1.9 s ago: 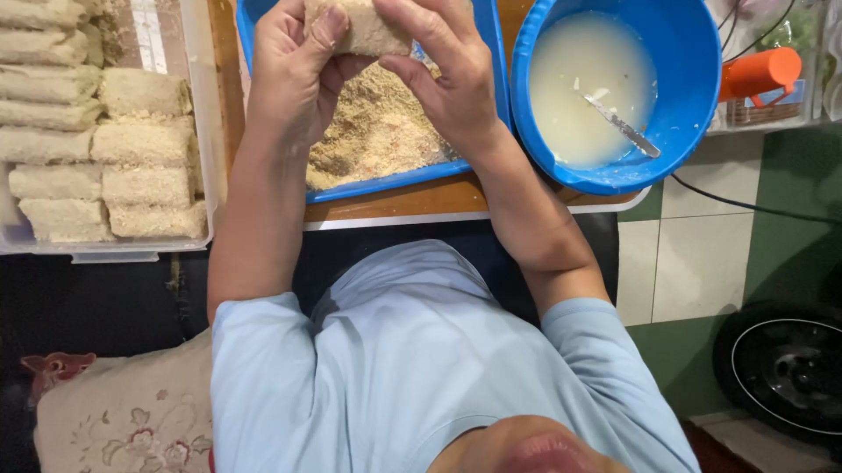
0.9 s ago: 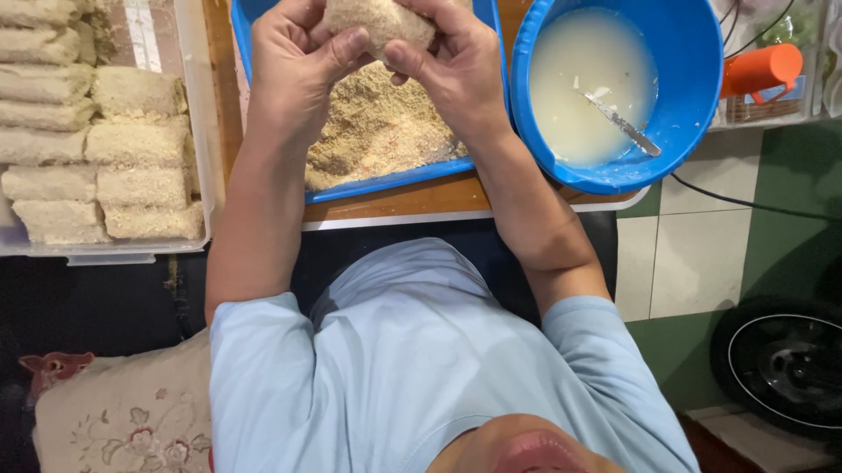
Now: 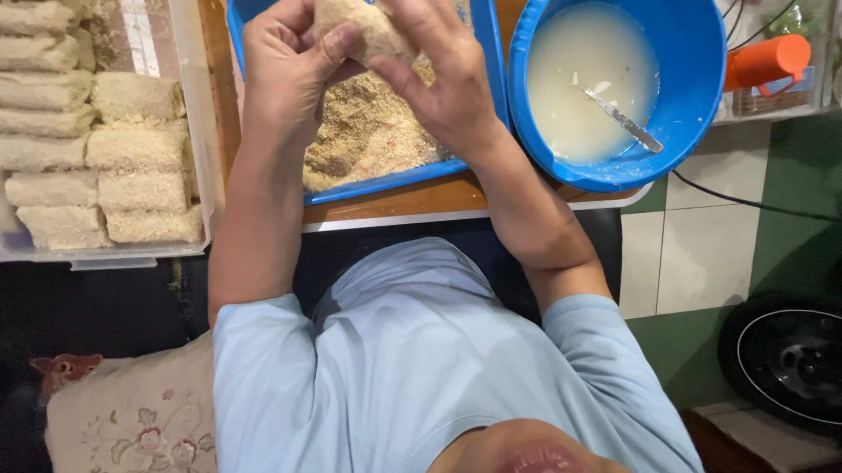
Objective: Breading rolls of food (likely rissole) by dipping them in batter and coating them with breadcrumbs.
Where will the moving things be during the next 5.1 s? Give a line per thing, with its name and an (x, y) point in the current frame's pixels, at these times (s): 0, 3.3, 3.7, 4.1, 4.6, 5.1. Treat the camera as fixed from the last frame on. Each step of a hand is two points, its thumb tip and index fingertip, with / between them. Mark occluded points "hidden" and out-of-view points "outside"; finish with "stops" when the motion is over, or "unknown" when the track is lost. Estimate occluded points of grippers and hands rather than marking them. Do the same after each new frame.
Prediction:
left hand: (349, 24)/(351, 4) (348, 2)/outside (356, 25)/(345, 21) outside outside (298, 40)/(354, 17)

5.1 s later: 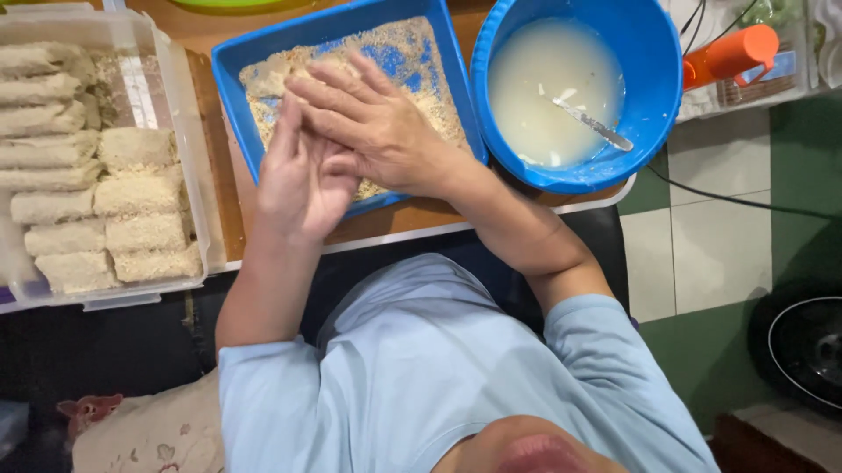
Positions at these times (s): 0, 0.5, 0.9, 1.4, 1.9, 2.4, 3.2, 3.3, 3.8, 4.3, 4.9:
left hand: (279, 97)/(330, 70) (292, 78)/(334, 49) (322, 93)/(317, 39) (248, 69)/(329, 36) (365, 109)/(343, 42) (336, 67)/(350, 31) (372, 100)/(378, 92) (376, 104)/(375, 91) (372, 100)/(361, 85) (328, 159)/(382, 73) (374, 120)/(372, 97)
right hand: (325, 161)/(301, 98) (323, 136)/(298, 101) (350, 84)/(355, 79) (325, 125)/(311, 48) (361, 66)/(369, 61) (378, 68)/(340, 13) (379, 96)/(372, 69) (374, 96)/(368, 68) (374, 94)/(381, 81) (331, 144)/(312, 78) (364, 101)/(349, 72)

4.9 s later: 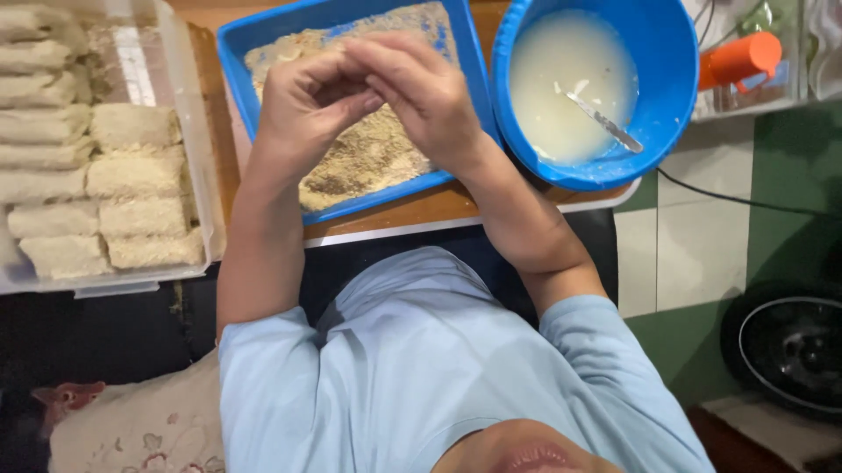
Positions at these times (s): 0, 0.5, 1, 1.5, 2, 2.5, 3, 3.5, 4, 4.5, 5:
left hand: (378, 101)/(376, 75) (358, 90)/(372, 77) (360, 74)/(362, 58) (338, 75)/(363, 33) (385, 97)/(386, 87) (380, 89)/(370, 78) (364, 82)/(330, 3) (371, 90)/(337, 16) (371, 85)/(363, 40) (333, 102)/(337, 115) (364, 73)/(376, 44)
right hand: (370, 80)/(357, 46) (352, 90)/(334, 64) (378, 57)/(378, 44) (386, 59)/(382, 30) (362, 82)/(369, 70) (374, 71)/(382, 64) (372, 75)/(367, 40) (361, 95)/(371, 80) (375, 74)/(384, 71) (411, 79)/(400, 88) (376, 87)/(385, 83)

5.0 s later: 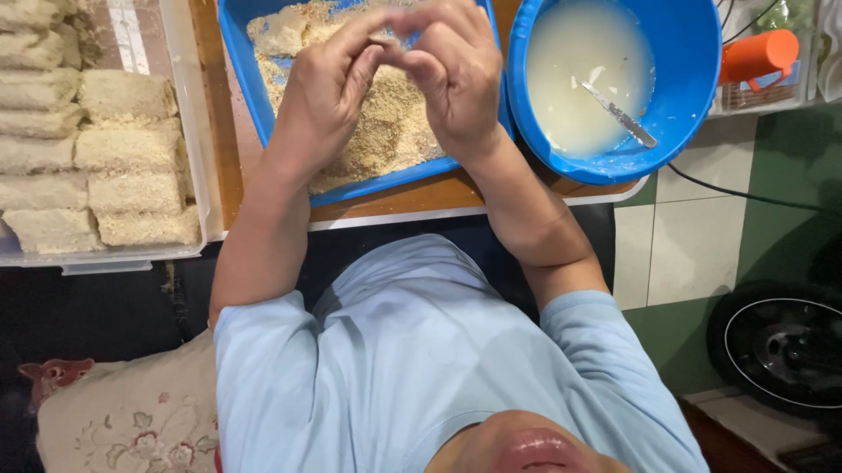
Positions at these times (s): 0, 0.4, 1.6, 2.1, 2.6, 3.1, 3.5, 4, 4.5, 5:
breaded rissole roll: (126, 96) (126, 96) (126, 96) (126, 96) hidden hidden hidden (122, 99) (124, 94) (168, 67)
left hand: (382, 46)/(397, 14) (403, 98)/(409, 85) (385, 42)/(385, 11) (286, 105)/(253, 57) (113, 77)/(134, 70) (143, 82)/(138, 83) (150, 93)/(128, 69) (143, 126)/(122, 80) (108, 104)/(115, 69) (166, 74)/(166, 49)
right hand: (400, 62)/(407, 58) (381, 49)/(379, 9) (422, 25)/outside (393, 38)/(368, 4) (382, 38)/(372, 18) (381, 32)/(373, 16) (384, 28)/(378, 13) (385, 28)/(382, 11) (385, 26)/(383, 9) (392, 28)/(388, 10)

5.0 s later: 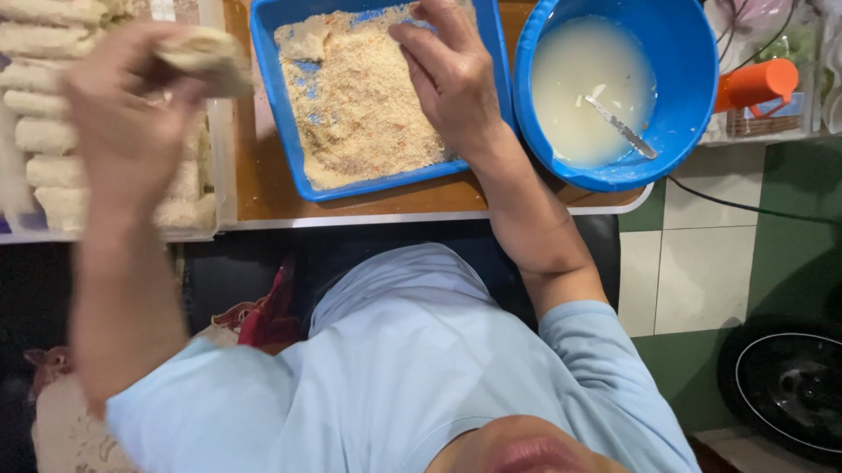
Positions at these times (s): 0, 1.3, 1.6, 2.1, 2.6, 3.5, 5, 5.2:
breaded rissole roll: (204, 59) (386, 40) (371, 38) (393, 41) (393, 52) (400, 60) (388, 54) (394, 50)
left hand: (198, 71)/(200, 48) (375, 42)/(368, 19) (355, 28)/(362, 17) (383, 48)/(385, 23) (391, 54)/(385, 33) (394, 61)/(387, 37) stops
right hand: (400, 43)/(397, 27) (406, 70)/(420, 12) (389, 71)/(388, 35) (409, 55)/(418, 18) (411, 58)/(412, 31) (405, 63)/(410, 43) (414, 55)/(414, 30) (410, 63)/(418, 24)

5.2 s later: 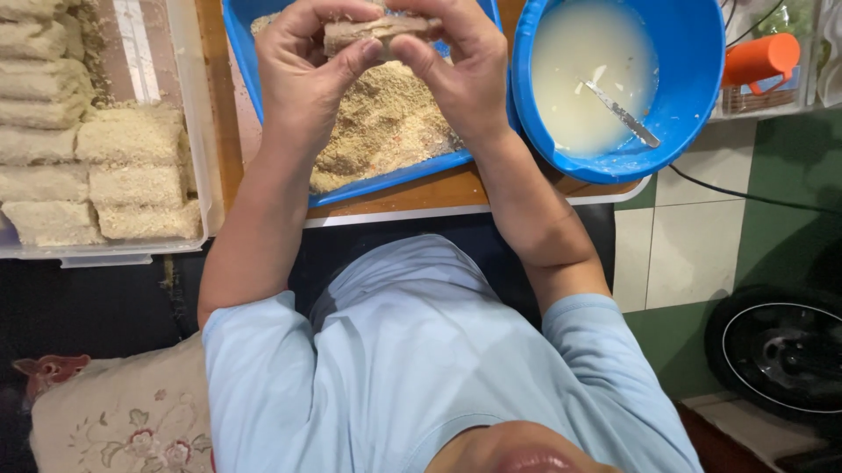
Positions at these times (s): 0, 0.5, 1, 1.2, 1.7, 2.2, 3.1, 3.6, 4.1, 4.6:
breaded rissole roll: (379, 34) (372, 42) (382, 30) (375, 33) (376, 40) (381, 39) (386, 38) (375, 32) (364, 29) (336, 30)
left hand: (379, 45)/(366, 14) (391, 52)/(373, 29) (370, 36)/(358, 17) (372, 37)/(361, 15) (381, 50)/(369, 23) (374, 48)/(365, 13) (362, 33)/(362, 27) (361, 31)/(363, 17) (358, 27)/(347, 18) (340, 26)/(321, 17)
right hand: (397, 47)/(404, 2) (392, 47)/(395, 26) (397, 48)/(405, 1) (409, 36)/(404, 9) (408, 33)/(403, 14) (387, 53)/(394, 15) (400, 46)/(406, 11) (394, 51)/(402, 7) (418, 20)/(410, 11) (384, 110)/(367, 85)

